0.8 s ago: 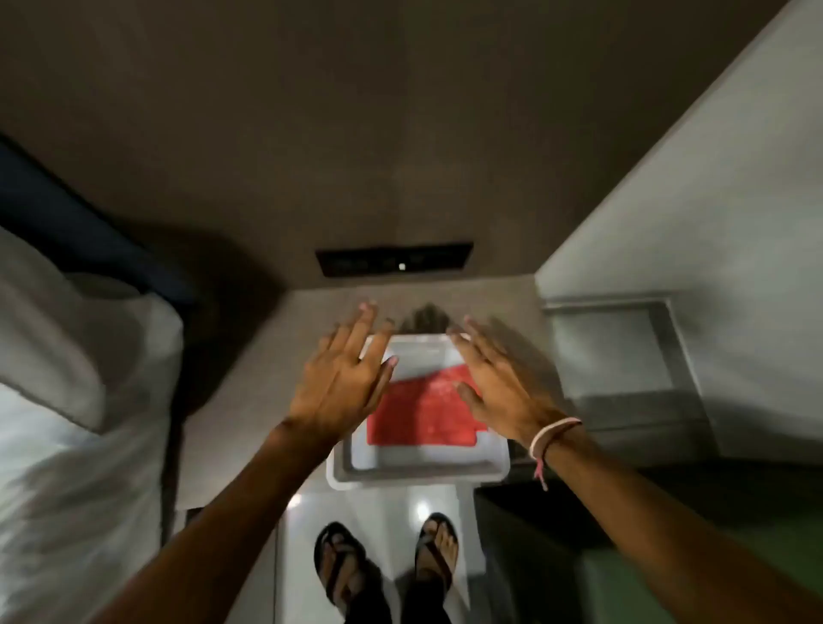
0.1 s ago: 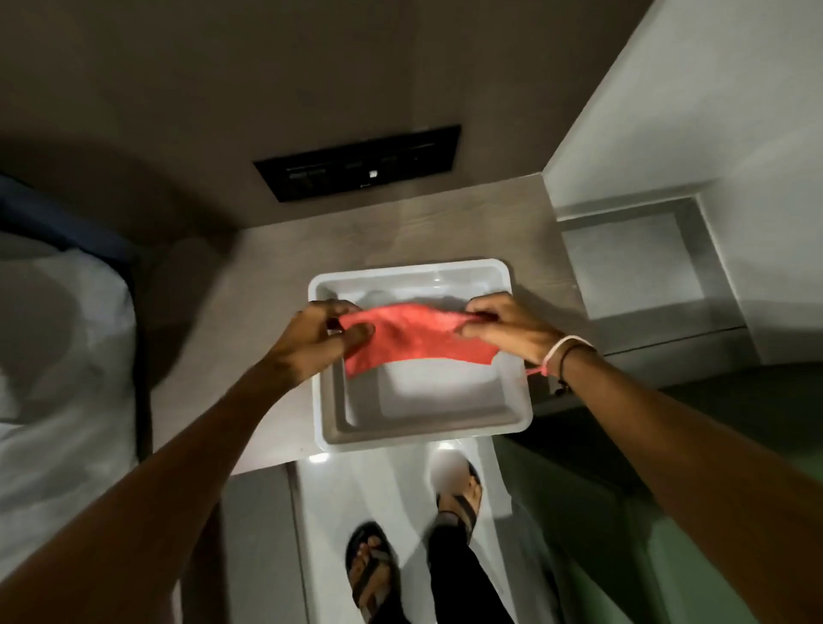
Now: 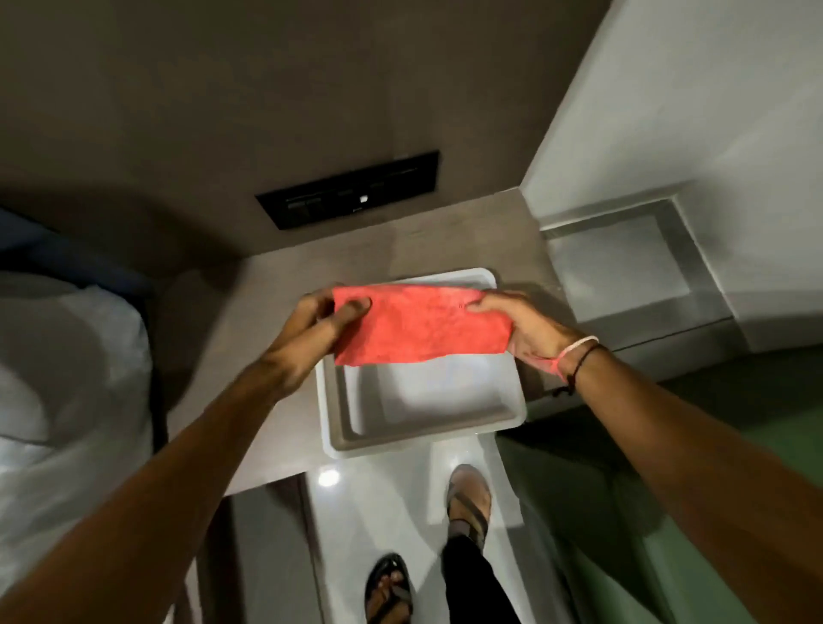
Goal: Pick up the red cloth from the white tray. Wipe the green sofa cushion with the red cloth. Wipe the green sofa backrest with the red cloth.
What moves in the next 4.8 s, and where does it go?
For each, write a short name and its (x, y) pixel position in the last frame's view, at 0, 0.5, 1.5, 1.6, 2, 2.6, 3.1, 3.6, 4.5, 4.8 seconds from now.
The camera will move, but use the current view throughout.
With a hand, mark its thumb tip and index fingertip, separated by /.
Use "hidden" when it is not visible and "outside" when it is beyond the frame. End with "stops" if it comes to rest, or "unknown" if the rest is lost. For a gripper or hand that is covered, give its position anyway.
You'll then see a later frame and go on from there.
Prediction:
red cloth: (420, 324) outside outside outside outside outside outside outside hidden hidden
left hand: (365, 301)/(369, 308) outside outside outside outside outside outside outside unknown
right hand: (463, 311)/(454, 310) outside outside outside outside outside outside outside unknown

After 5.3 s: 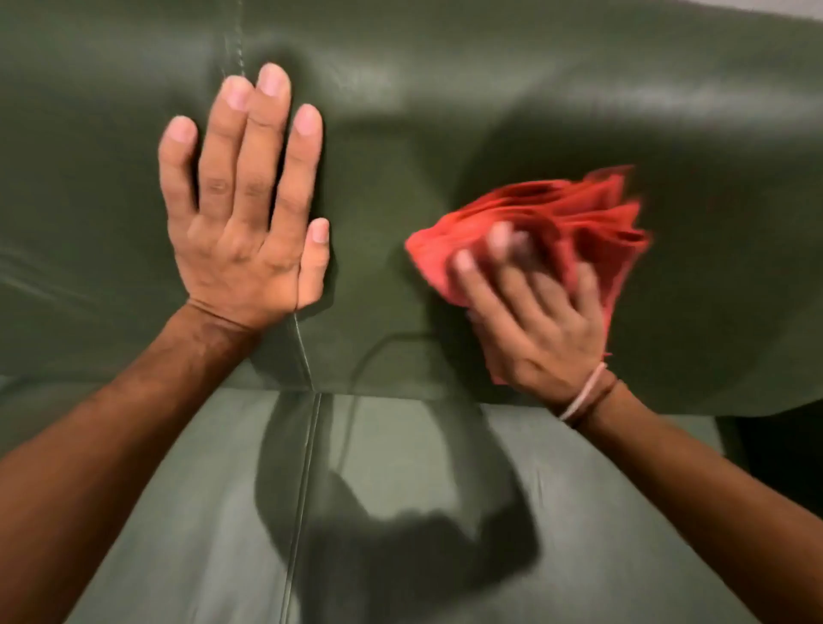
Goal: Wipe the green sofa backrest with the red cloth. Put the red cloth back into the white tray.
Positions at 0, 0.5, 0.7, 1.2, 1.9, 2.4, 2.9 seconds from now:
red cloth: (538, 260) (102, 116) (10, 269) (69, 293) (162, 367) outside hidden
left hand: (308, 213)/(281, 108) outside outside outside outside unknown
right hand: (482, 302)/(471, 248) (86, 177)/outside (18, 311)/outside (72, 337)/(16, 319) (144, 409)/(115, 393) outside unknown

